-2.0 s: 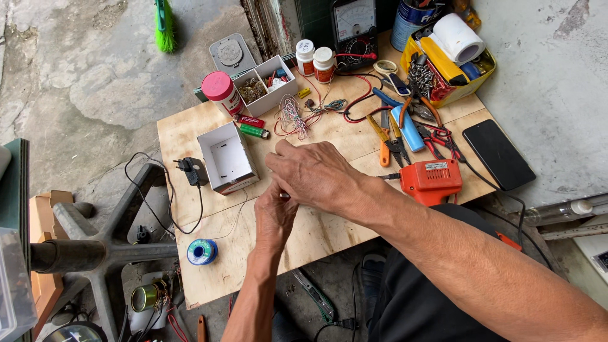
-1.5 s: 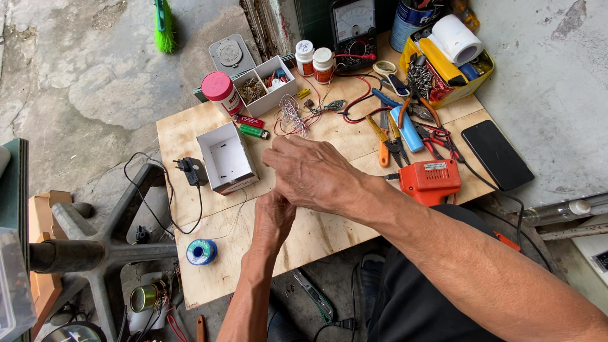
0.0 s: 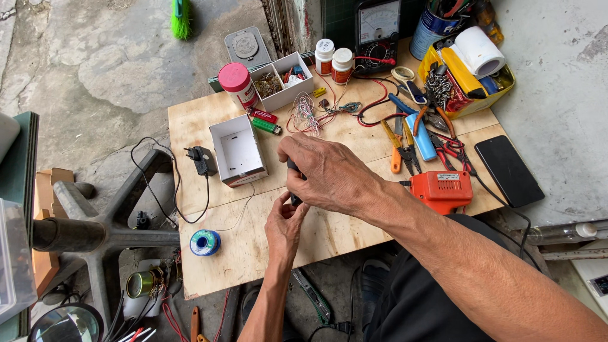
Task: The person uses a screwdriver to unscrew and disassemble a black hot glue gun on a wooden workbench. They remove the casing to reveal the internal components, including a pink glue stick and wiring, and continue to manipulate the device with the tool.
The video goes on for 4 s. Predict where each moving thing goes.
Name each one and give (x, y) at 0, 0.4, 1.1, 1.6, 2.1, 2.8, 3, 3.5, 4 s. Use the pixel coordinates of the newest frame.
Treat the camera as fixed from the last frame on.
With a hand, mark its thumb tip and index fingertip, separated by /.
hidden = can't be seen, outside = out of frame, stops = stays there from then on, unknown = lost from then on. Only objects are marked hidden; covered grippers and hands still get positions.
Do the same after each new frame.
black glue gun with orange trigger: (295, 198) (295, 196) (302, 216) (296, 200) (297, 197) (299, 198) stops
orange and blue screwdriver: (293, 169) (292, 172) (267, 174) (275, 167) (276, 160) (275, 165) (277, 165) (278, 174) (283, 172)
left hand: (308, 200)/(289, 193) (329, 217)/(325, 215) (323, 224)/(302, 219) (297, 228)/(285, 193) (292, 226)/(288, 195) stops
right hand: (294, 169)/(286, 162) (298, 177)/(289, 166) (264, 180)/(266, 171) (265, 166)/(280, 158) (268, 161)/(282, 152) (270, 166)/(273, 157) (278, 160)/(274, 159) (259, 150)/(268, 153) (266, 148)/(266, 141)

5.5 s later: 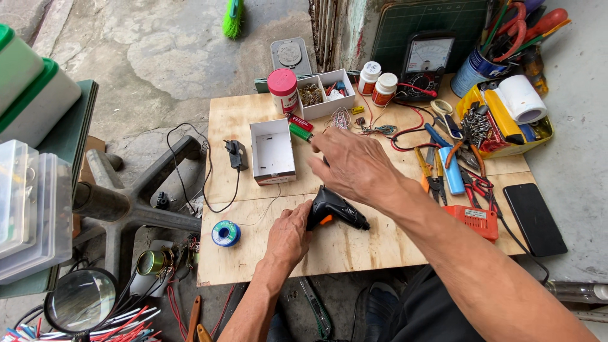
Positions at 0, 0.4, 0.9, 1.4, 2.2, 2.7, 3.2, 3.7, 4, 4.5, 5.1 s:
black glue gun with orange trigger: (330, 206) (329, 206) (323, 217) (323, 217) (326, 222) (329, 204) (339, 209) (339, 210) (341, 210) (341, 209) (338, 202)
orange and blue screwdriver: (325, 163) hidden hidden hidden hidden hidden hidden hidden (331, 145) (333, 143) (347, 136)
left hand: (308, 236)/(310, 203) (306, 235)/(310, 203) (317, 186)/(310, 195) (317, 188)/(313, 197) (335, 240)/(316, 216) (304, 219)/(314, 192) (322, 203)/(324, 183) (324, 176)/(317, 184) (324, 182)/(318, 191) (328, 179)/(321, 184) (313, 188)/(321, 173)
right hand: (309, 157)/(318, 153) (309, 150)/(317, 145) (310, 164)/(298, 150) (293, 151)/(319, 147) (326, 174)/(308, 160) (317, 149)/(321, 148) (327, 158)/(319, 154) (320, 156)/(320, 142) (333, 154)/(327, 142) (335, 153)/(330, 138) (344, 138)/(341, 132)

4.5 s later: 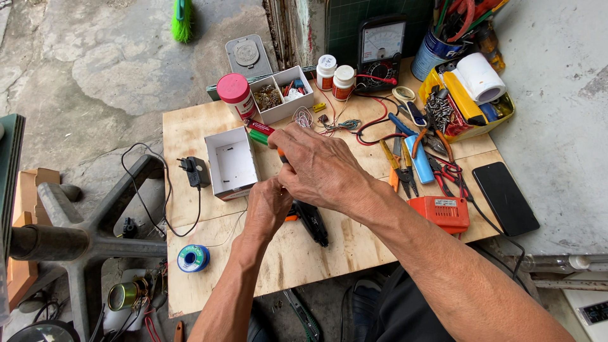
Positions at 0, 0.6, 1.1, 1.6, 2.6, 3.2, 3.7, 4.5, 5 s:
black glue gun with orange trigger: (308, 218) (305, 210) (299, 209) stops
orange and blue screwdriver: (282, 156) (293, 147) (307, 161) (319, 171) (312, 195) (310, 202) (323, 202) (315, 205) (308, 207)
left hand: (291, 187)/(286, 193) (277, 198)/(284, 181) (281, 220)/(267, 204) (323, 233)/(274, 198) stops
right hand: (285, 166)/(277, 150) (291, 149)/(286, 144) (307, 164)/(302, 155) (311, 169)/(315, 170) (309, 194)/(314, 182) (314, 204)/(308, 202) (333, 194)/(334, 183) (321, 193)/(320, 199) (273, 157)/(293, 173)

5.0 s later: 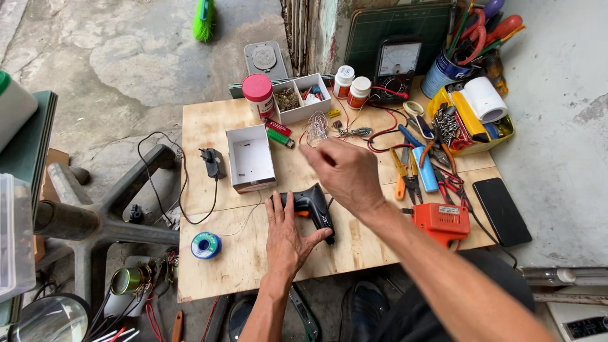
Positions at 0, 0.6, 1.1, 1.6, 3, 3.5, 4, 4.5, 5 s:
black glue gun with orange trigger: (312, 205) (312, 203) (311, 204) (318, 217) (293, 238) (279, 253) (257, 213) (253, 205) (239, 213)
orange and blue screwdriver: (332, 199) (331, 198) (330, 196) (345, 200) (350, 258) (357, 276) (353, 248) (334, 233) (326, 225)
left hand: (332, 233)/(290, 193) (333, 230)/(290, 192) (331, 231)/(291, 192) (331, 220)/(298, 202) (290, 225)/(299, 210) (268, 217)/(297, 233) (248, 155)/(286, 194) (249, 154)/(277, 192) (233, 162)/(263, 199)
right hand: (303, 151)/(320, 167) (332, 145)/(330, 194) (314, 156)/(326, 195) (329, 190)/(345, 206) (353, 261)/(339, 248) (364, 285)/(339, 271) (354, 256)/(326, 243) (339, 242)/(319, 230) (337, 230)/(303, 224)

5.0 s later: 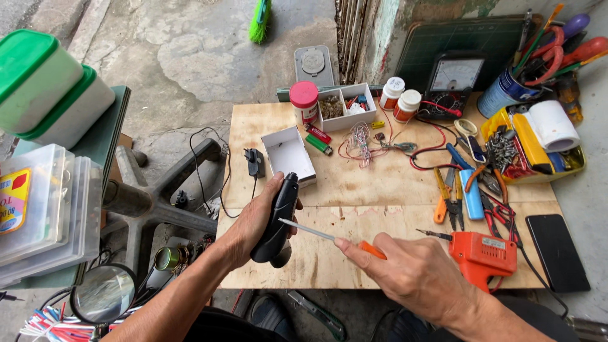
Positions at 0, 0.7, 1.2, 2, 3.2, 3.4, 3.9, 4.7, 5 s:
black glue gun with orange trigger: (277, 220) (327, 244) (327, 239) (342, 235) (348, 243) (347, 244) (347, 244) (346, 242) (344, 231)
orange and blue screwdriver: (361, 246) (378, 228) (342, 224) (329, 226) (331, 211) (331, 209) (330, 205) (337, 204) (336, 214)
left hand: (277, 172)/(301, 209) (304, 203)/(335, 215) (297, 207)/(328, 204) (311, 216)/(318, 200) (337, 213)/(331, 215) (335, 218)/(334, 216) (338, 215)/(331, 217) (335, 218)/(325, 219) (346, 241)/(329, 222)
right hand: (372, 253)/(338, 241) (406, 189)/(418, 192) (348, 207)/(369, 208) (323, 211)/(330, 214) (316, 204)/(322, 210) (325, 211)/(315, 201) (322, 209)/(318, 200) (319, 203)/(328, 193) (341, 214)/(330, 200)

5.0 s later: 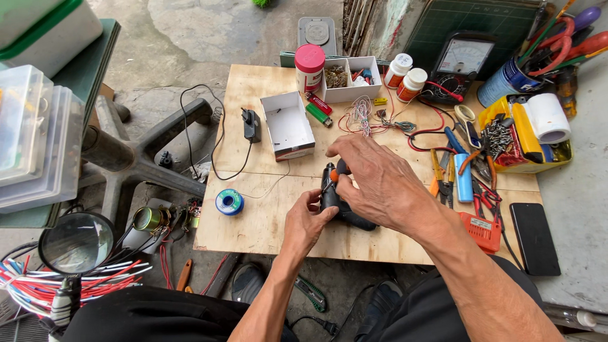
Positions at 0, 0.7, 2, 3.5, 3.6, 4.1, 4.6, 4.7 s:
orange and blue screwdriver: (336, 174) (338, 169) (345, 167) (365, 170) (365, 171) (365, 171) (353, 181) hidden
left hand: (338, 210)/(320, 192) (337, 206)/(322, 193) (331, 193)/(321, 191) (345, 207)/(320, 185) (345, 206)/(320, 184) (345, 206)/(321, 184) (346, 204)/(325, 173) (356, 198)/(355, 178)
right hand: (342, 174)/(332, 159) (332, 169)/(332, 160) (346, 161)/(346, 155) (360, 170)/(367, 164) (365, 169)/(370, 162) (367, 170)/(363, 162) (370, 184)/(366, 188) (369, 185)/(366, 187)

